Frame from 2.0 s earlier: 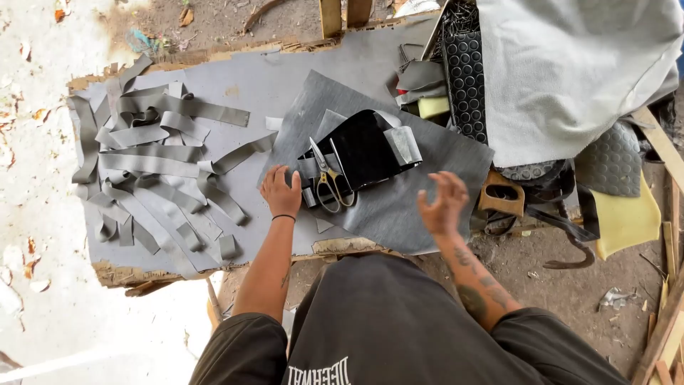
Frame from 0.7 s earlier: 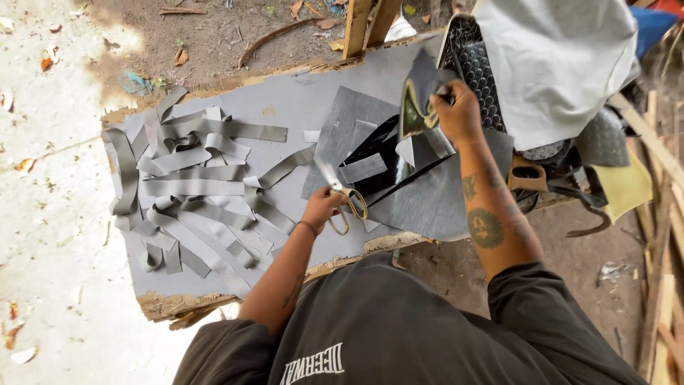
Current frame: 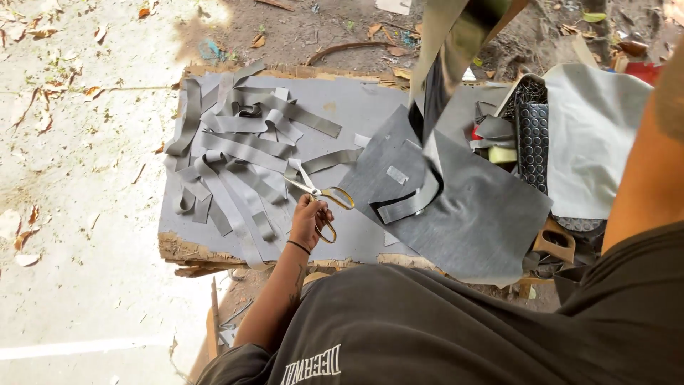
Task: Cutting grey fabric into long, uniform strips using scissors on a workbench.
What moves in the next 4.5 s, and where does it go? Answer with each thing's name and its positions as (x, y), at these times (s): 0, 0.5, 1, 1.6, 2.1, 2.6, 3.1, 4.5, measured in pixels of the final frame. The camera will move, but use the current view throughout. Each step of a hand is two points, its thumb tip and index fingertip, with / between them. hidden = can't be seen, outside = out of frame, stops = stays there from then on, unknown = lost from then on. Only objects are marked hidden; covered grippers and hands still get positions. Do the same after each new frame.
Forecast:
gold-handled scissors: (317, 197) (302, 201) (335, 174) (407, 192) (429, 215) (404, 140) (406, 196) (407, 209)
wide grey fabric strip with glossy black back: (415, 151) (369, 157) (435, 171) (460, 189) stops
long narrow grey fabric strip: (404, 206) (404, 206) (404, 206) (404, 206) (364, 174) (384, 96) (358, 139) (376, 166)
left hand: (324, 202)/(316, 199) (304, 195)/(293, 195) (334, 176)/(329, 171) (406, 179)/(404, 180) (333, 129)/(332, 136) (381, 72)/(386, 60) (328, 27)/(304, 11) (378, 174)/(386, 175)

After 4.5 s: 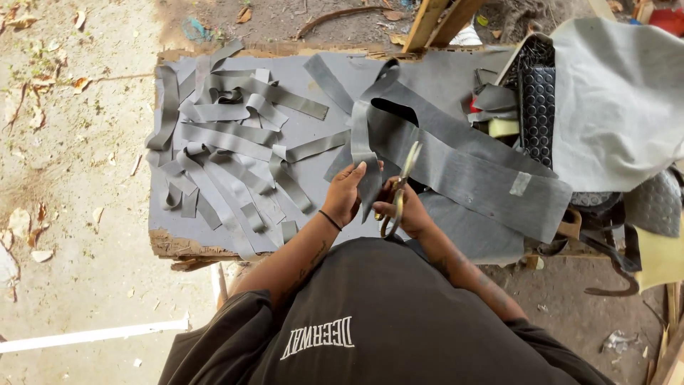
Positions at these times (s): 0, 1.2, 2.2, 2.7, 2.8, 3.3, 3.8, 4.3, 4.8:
long narrow grey fabric strip: (363, 150) (368, 174) (360, 130) (358, 133) (361, 137) (367, 152) (361, 152) (366, 154) (366, 167)
left hand: (364, 160)/(373, 161) (372, 173)/(374, 169) (366, 150)/(358, 107) (369, 155)/(356, 108) (371, 159)/(358, 112) (379, 175)/(370, 134) (364, 158)/(352, 119) (371, 172)/(355, 124) (366, 162)/(363, 137)
right hand: (375, 202)/(383, 188) (379, 191)/(390, 169) (375, 197)/(375, 181) (376, 196)/(376, 184) (376, 194)/(377, 180) (379, 194)/(379, 184) (381, 200)/(379, 192) stops

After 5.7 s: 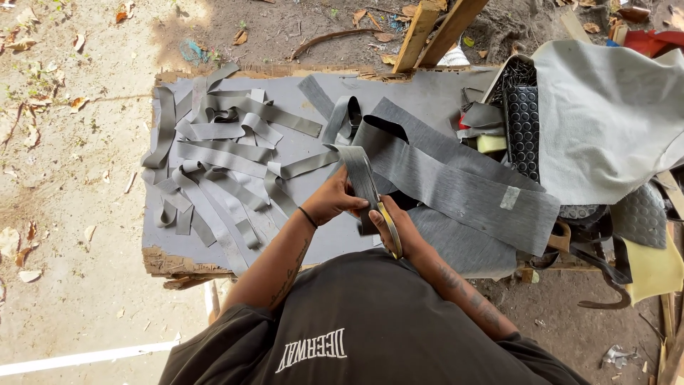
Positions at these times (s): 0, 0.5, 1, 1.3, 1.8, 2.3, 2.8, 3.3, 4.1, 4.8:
long narrow grey fabric strip: (360, 182) (360, 177) (358, 177) (356, 169) (358, 173) (359, 172) (359, 176) (364, 175) (362, 164) (356, 168)
left hand: (369, 203)/(368, 171) (367, 194)/(367, 163) (372, 202)/(370, 177) (361, 185)/(353, 149) (364, 193)/(354, 156) (365, 192)/(358, 156) (365, 182)/(366, 166) (372, 193)/(370, 164) (367, 184)/(365, 149) (365, 190)/(360, 144)

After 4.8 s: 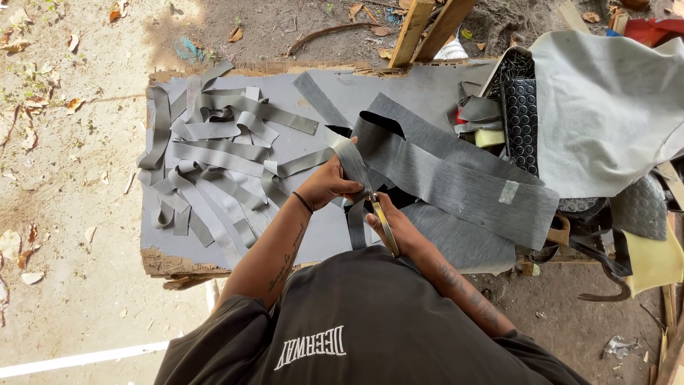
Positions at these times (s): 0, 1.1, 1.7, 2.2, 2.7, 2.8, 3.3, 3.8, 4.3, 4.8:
long narrow grey fabric strip: (352, 166) (359, 172) (356, 165) (357, 170) (362, 165) (362, 165) (364, 177) (355, 165) (361, 174) (354, 166)
left hand: (361, 187)/(355, 140) (366, 195)/(365, 152) (362, 184)/(356, 155) (369, 196)/(365, 166) (367, 185)/(354, 145) (368, 185)/(353, 143) (372, 194)/(361, 156) (364, 186)/(359, 142) (369, 198)/(365, 151) (359, 186)/(353, 156)

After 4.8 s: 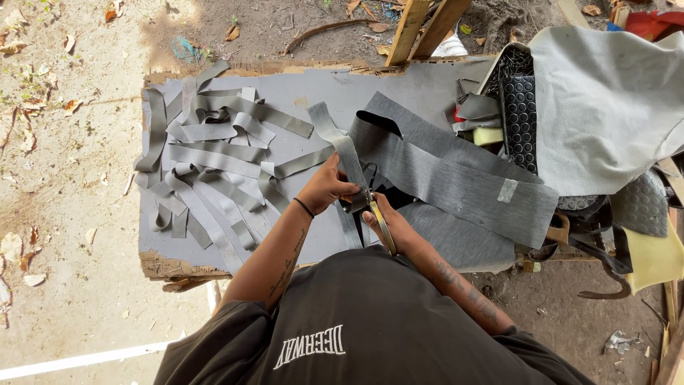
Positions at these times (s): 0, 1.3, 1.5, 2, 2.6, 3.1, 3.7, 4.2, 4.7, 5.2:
left hand: (356, 187)/(349, 157) (359, 196)/(358, 162) (363, 203)/(363, 165) (355, 186)/(353, 162) (363, 193)/(360, 167) (357, 186)/(355, 161) (356, 178)/(353, 159) (361, 191)/(360, 165) (358, 182)/(353, 170) (361, 190)/(359, 170)

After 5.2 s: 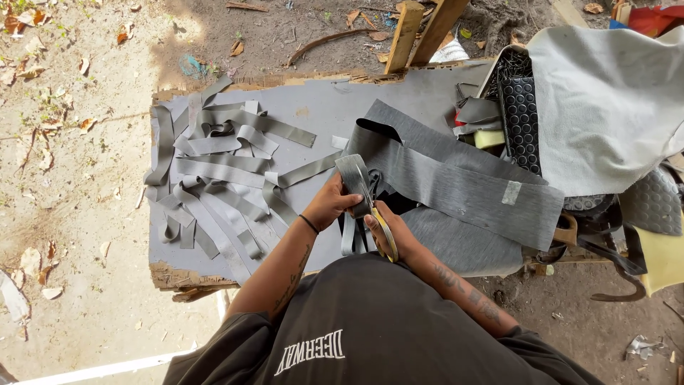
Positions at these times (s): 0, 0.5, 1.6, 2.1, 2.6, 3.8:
gold-handled scissors: (377, 216) (374, 209) (383, 202) (400, 197) (444, 190) hidden
long narrow grey fabric strip: (354, 180) (354, 176) (362, 193) (360, 213) (370, 210) (464, 214)
thin grey fabric offcut: hidden hidden (343, 199) (294, 149) (145, 146) (290, 181)
left hand: (362, 196)/(359, 177) (361, 193)/(357, 178) (364, 200)/(372, 203) (249, 124)/(256, 113) (125, 100)/(120, 75) (201, 148)/(201, 142)
right hand: (368, 213)/(365, 206) (368, 209)/(365, 203) (361, 212)/(374, 192) (376, 210)/(389, 188) (420, 194)/(437, 181) outside

